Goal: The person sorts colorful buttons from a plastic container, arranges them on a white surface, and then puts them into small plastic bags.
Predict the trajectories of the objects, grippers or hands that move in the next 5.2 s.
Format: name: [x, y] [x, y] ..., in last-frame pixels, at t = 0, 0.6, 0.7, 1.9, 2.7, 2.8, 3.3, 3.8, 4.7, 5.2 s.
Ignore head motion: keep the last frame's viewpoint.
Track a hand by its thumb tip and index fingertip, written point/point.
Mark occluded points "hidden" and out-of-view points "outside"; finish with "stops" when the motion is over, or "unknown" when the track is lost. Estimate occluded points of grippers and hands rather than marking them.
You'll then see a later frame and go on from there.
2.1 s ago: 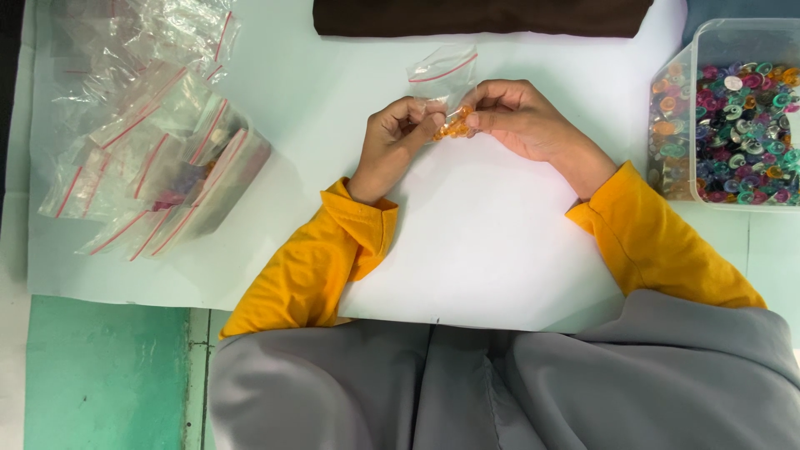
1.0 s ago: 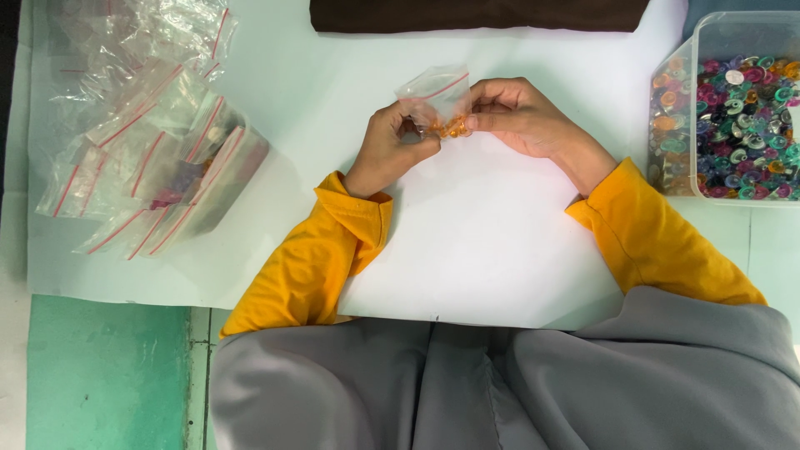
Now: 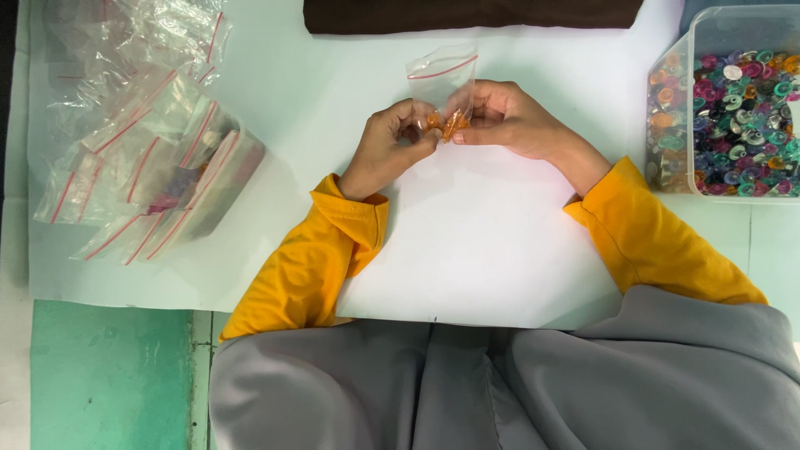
small clear zip bag with orange buttons: [444, 94] [450, 77] [455, 80] [447, 82] [446, 94] [452, 94] [456, 100] [462, 97] [461, 77] [453, 93]
left hand: [435, 134]/[425, 132] [433, 119]/[436, 102] [428, 112]/[434, 97] [452, 138]/[442, 105] [450, 140]/[439, 109] [450, 139]/[440, 109] [443, 142]/[439, 112] [443, 138]/[441, 111] [438, 121]/[442, 113] [434, 131]/[437, 126]
right hand: [454, 140]/[446, 118] [463, 113]/[457, 108] [464, 112]/[463, 107] [461, 119]/[455, 110] [454, 127]/[452, 115] [455, 127]/[457, 117] [452, 128]/[457, 120] [454, 124]/[457, 113] [465, 107]/[466, 95] [465, 112]/[462, 100]

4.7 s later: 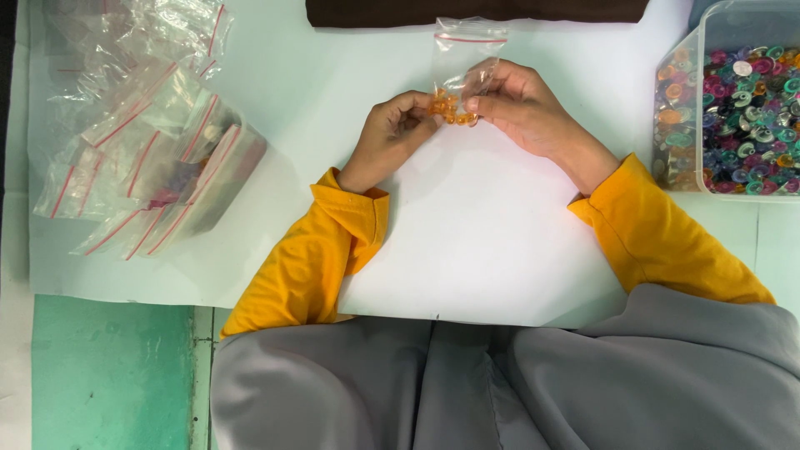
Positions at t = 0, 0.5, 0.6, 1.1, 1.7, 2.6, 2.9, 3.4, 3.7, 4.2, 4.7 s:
small clear zip bag with orange buttons: [464, 72] [455, 89] [456, 84] [455, 77] [468, 99] [476, 92] [457, 77] [447, 94] [449, 91] [447, 84] [449, 90]
left hand: [440, 118]/[444, 109] [436, 128]/[439, 122] [439, 125]/[439, 122] [438, 114]/[438, 101] [437, 116]/[445, 110] [446, 123]/[449, 119] [435, 117]/[440, 108] [456, 133]/[447, 124] [456, 134]/[451, 125] [459, 128]/[451, 115] [440, 115]/[439, 117]
right hand: [467, 103]/[468, 91] [467, 108]/[464, 96] [468, 107]/[468, 96] [467, 106]/[468, 94] [455, 116]/[450, 112] [463, 108]/[463, 101] [472, 102]/[472, 95] [461, 120]/[455, 106] [462, 118]/[459, 107] [461, 111]/[459, 101] [462, 110]/[461, 101]

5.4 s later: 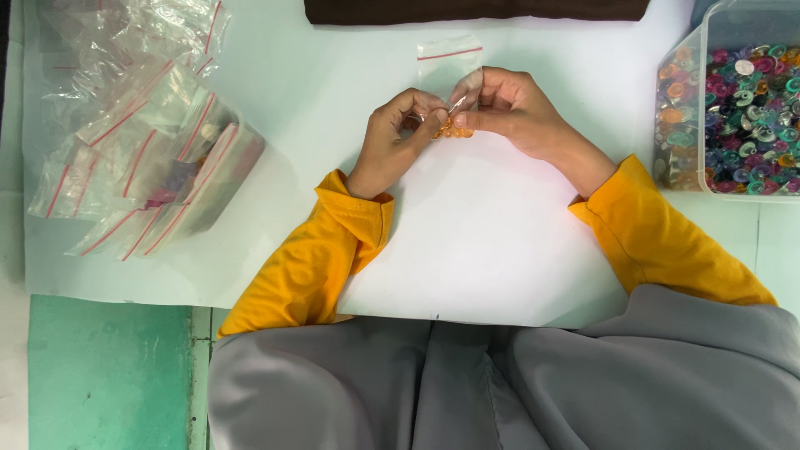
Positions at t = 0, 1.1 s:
small clear zip bag with orange buttons: [451, 87] [451, 113]
left hand: [443, 112]/[442, 116] [436, 128]/[444, 114]
right hand: [457, 121]/[456, 105] [474, 84]/[474, 87]

